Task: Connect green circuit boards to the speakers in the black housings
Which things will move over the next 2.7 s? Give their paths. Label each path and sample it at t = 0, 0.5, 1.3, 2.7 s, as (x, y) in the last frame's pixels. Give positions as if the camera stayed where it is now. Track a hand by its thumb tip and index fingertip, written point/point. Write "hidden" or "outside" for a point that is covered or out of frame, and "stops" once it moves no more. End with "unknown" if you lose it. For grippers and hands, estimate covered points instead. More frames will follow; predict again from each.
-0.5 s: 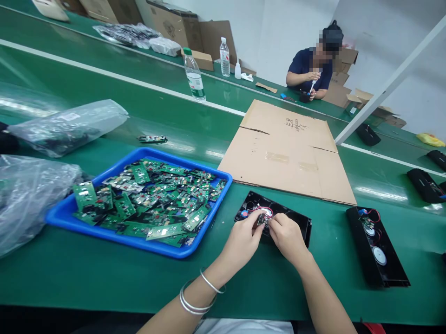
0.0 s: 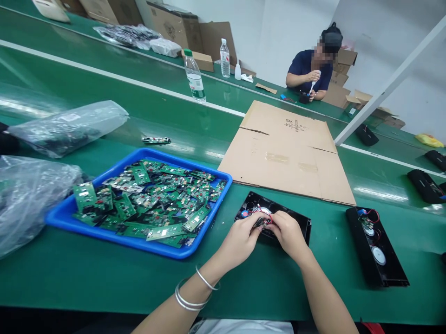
left hand: (261, 227)/(272, 221) (260, 225)/(262, 218) (265, 224)/(264, 215) (267, 223)/(271, 216)
right hand: (267, 223)/(265, 224) (279, 218)/(275, 212) (283, 218)/(277, 217) (274, 224)/(268, 228)

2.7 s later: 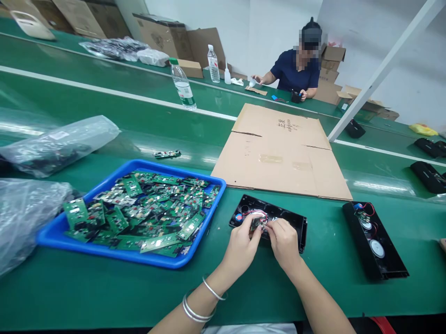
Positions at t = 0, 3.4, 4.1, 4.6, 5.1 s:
black speaker housing: (296, 96) (286, 187) (276, 231) stops
green circuit board: (167, 154) (167, 154) (194, 154) (204, 154) (212, 247)
left hand: (261, 225)/(265, 217) (264, 199)/(260, 172) (219, 169)/(219, 158) (212, 160)/(211, 159) (229, 249)/(228, 237)

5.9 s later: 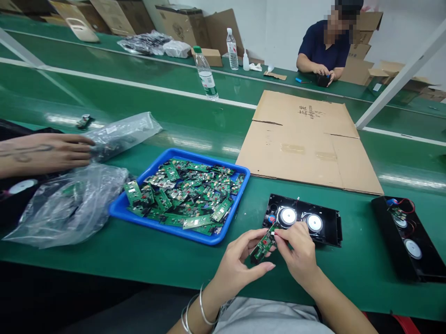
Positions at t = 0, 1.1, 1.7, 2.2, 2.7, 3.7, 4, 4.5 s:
green circuit board: (263, 245) (266, 240) (267, 238) (269, 241) (271, 240) (293, 233) (294, 224) (293, 222)
left hand: (273, 264)/(271, 234) (267, 247)/(274, 228) (268, 247)/(276, 227) (269, 252)/(278, 226) (272, 250)/(276, 232) (294, 236)/(288, 226) (298, 226)/(289, 219) (293, 226)/(286, 214)
right hand: (277, 235)/(273, 238) (274, 238)/(270, 240) (276, 237)/(271, 241) (275, 242)/(268, 243) (279, 242)/(271, 242) (310, 215)/(308, 219) (304, 215)/(300, 216) (300, 223)/(298, 229)

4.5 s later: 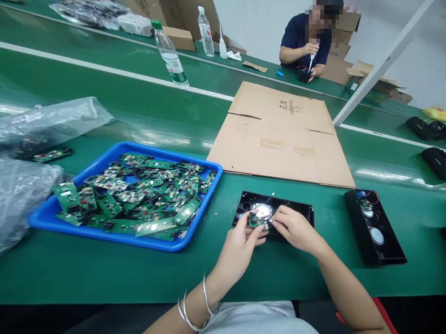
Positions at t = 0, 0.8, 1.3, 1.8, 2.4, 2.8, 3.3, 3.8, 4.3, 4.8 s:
left hand: (263, 225)/(259, 213) (266, 222)/(267, 208) (270, 222)/(270, 210) (269, 224)/(274, 214) (264, 222)/(262, 212) (261, 222)/(259, 212) (266, 222)/(264, 212) (266, 223)/(269, 213) (264, 221)/(268, 211) (267, 221)/(271, 213)
right hand: (273, 221)/(271, 227) (274, 224)/(274, 229) (273, 223)/(272, 226) (269, 223)/(265, 217) (271, 208)/(269, 206) (282, 208)/(281, 207) (273, 221)/(268, 225) (273, 222)/(271, 229) (271, 220)/(267, 225) (270, 220)/(269, 225)

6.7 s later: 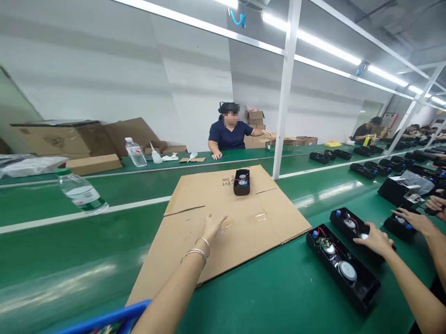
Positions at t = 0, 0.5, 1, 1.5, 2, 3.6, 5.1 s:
black speaker housing: (242, 182) (240, 179) (242, 180) (237, 275) outside outside outside
green circuit board: hidden hidden hidden outside outside (51, 282) outside
left hand: (225, 212)/(220, 210) (248, 190)/(231, 184) (245, 190)/(224, 185) (222, 301)/(190, 270) outside/(170, 327) (52, 286)/(50, 284) outside

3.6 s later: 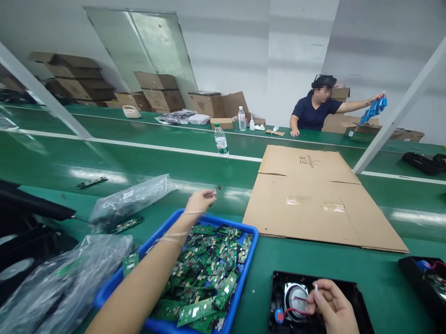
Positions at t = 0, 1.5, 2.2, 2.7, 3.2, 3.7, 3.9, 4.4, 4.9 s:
green circuit board: (217, 190) (286, 331) outside outside (298, 323) (307, 314) (306, 312) (307, 311) (302, 293)
left hand: (219, 193)/(217, 191) outside/(289, 327) outside outside outside/(305, 312) (321, 329)/(316, 301) (322, 327)/(316, 300) (319, 321)/(318, 300) (320, 306)/(308, 288)
right hand: (315, 290)/(313, 286) outside outside (295, 296)/(291, 300) (333, 310)/(334, 315) (327, 320)/(322, 329) (326, 319)/outside (323, 311)/(323, 326) (348, 321)/(343, 316)

